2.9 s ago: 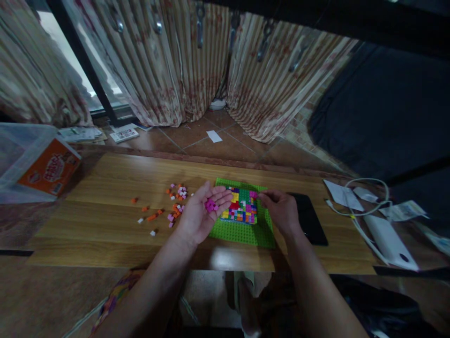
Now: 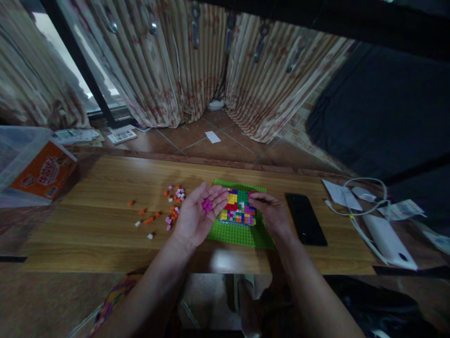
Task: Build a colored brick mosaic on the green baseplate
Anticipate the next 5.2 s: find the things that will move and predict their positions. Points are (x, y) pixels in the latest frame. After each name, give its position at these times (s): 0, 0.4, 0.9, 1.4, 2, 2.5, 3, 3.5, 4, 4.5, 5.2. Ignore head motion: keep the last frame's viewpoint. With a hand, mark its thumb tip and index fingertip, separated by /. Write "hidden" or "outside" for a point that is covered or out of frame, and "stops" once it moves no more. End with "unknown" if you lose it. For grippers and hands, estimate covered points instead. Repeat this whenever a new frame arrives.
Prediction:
bunch of magenta bricks: (207, 205) (208, 206) (215, 207) (221, 212) (208, 209) stops
left hand: (206, 183)/(219, 189) (209, 185)/(221, 189) (208, 182)/(229, 189) (208, 183)/(233, 190) (205, 186)/(217, 191) (212, 191)/(221, 195) (212, 193)/(220, 196) stops
right hand: (250, 199)/(251, 197) (249, 200)/(252, 196) (254, 195)/(255, 195) (226, 211)/(219, 209) (262, 199)/(261, 200) (259, 203)/(256, 205) (256, 202)/(253, 205) (253, 203)/(248, 204) (250, 202)/(246, 203) (250, 202)/(249, 201) (250, 195)/(249, 193)

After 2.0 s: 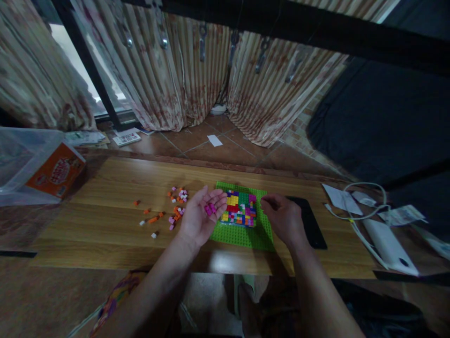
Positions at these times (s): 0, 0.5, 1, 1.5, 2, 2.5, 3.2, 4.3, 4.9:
left hand: (208, 188)/(220, 192) (214, 192)/(223, 196) (215, 194)/(222, 197) (215, 195)/(222, 197) (216, 196)/(220, 198) (217, 197)/(221, 197) (216, 196)/(221, 197) (205, 185)/(228, 188) (207, 186)/(219, 189)
right hand: (263, 201)/(262, 202) (259, 205)/(257, 207) (257, 204)/(254, 207) (254, 204)/(249, 205) (251, 204)/(248, 205) (251, 204)/(250, 203) (251, 197)/(250, 195) (234, 208)/(230, 205) (257, 203)/(252, 202)

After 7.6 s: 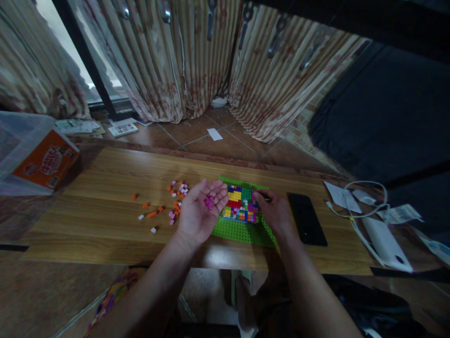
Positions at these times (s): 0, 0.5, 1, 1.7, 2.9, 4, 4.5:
bunch of magenta bricks: (209, 202) (220, 204) (228, 209) (214, 205) (211, 205) (220, 206) (216, 201)
left hand: (207, 180)/(220, 184) (210, 178)/(232, 184) (216, 180)/(241, 187) (212, 181)/(226, 186) (209, 181)/(224, 185) (210, 179)/(234, 185) (210, 181)/(225, 186)
right hand: (254, 193)/(253, 194) (266, 189)/(263, 189) (233, 209)/(227, 205) (264, 199)/(258, 199) (256, 193)/(254, 192) (223, 213)/(219, 211) (267, 200)/(266, 198)

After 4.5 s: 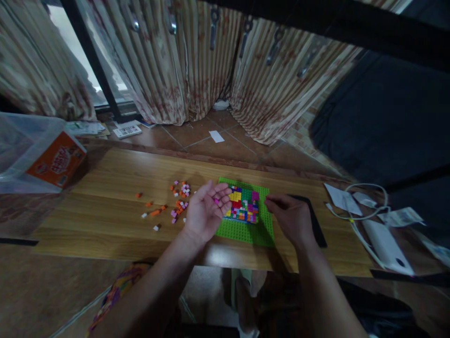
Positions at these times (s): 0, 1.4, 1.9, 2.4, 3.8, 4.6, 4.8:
bunch of magenta bricks: (217, 200) (216, 202) (221, 205) (231, 205) hidden hidden hidden
left hand: (212, 181)/(226, 186) (213, 182)/(224, 187) (217, 183)/(231, 189) (221, 183)/(241, 189) (229, 198)/(229, 198) (226, 202)/(224, 201) (224, 205)/(221, 203)
right hand: (266, 201)/(266, 199) (256, 195)/(257, 200) (258, 194)/(258, 198) (232, 209)/(228, 206) (257, 202)/(258, 203) (320, 247)/(314, 245) (324, 280)/(311, 275)

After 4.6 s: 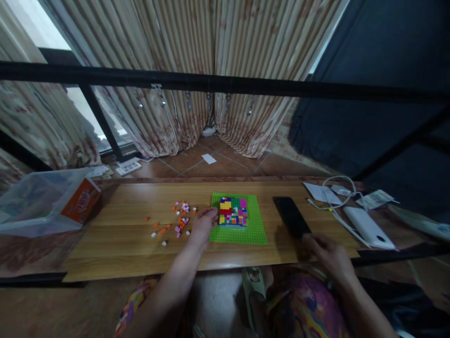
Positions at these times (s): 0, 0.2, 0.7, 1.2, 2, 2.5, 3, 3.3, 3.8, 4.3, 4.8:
bunch of orange bricks: (164, 229) (164, 229) (164, 229) (164, 229) (163, 220) (162, 215) (165, 220) (164, 220) (165, 220) (167, 220) (162, 223)
left hand: (219, 211)/(218, 211) (216, 213)/(215, 212) (194, 260)/(197, 259) (160, 243)/(165, 235) (170, 213)/(172, 215) (161, 212)/(163, 213) (163, 211)/(165, 211) (164, 210)/(165, 211) (163, 211)/(165, 213) (168, 211)/(169, 214) (161, 211)/(162, 212)
right hand: (303, 235)/(301, 236) (316, 266)/(308, 267) (320, 276)/(308, 280) (299, 273)/(290, 279) (186, 214)/(183, 216) (196, 216)/(195, 219) (184, 229)/(180, 231) (181, 229)/(179, 231) (182, 225)/(179, 227) (189, 216)/(187, 217) (191, 220)/(189, 220)

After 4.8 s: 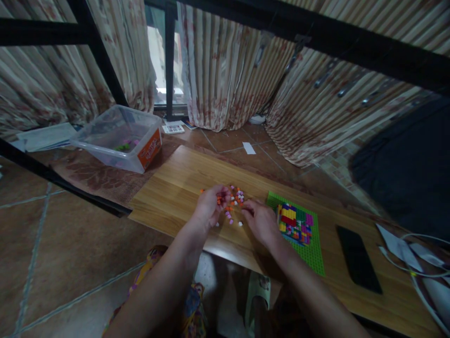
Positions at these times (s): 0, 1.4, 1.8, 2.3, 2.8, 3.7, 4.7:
bunch of orange bricks: (220, 200) (221, 202) (211, 197) (210, 196) (211, 196) (208, 194) (202, 192)
left hand: (224, 188)/(228, 191) (222, 189)/(228, 190) (213, 184)/(217, 184) (212, 183)/(217, 183) (212, 183)/(217, 183) (208, 183)/(212, 183) (204, 182)/(206, 180)
right hand: (245, 209)/(241, 207) (247, 190)/(242, 190) (237, 188)/(236, 191) (231, 190)/(227, 192) (229, 193)/(224, 194) (235, 200)/(228, 204) (230, 209)/(226, 213)

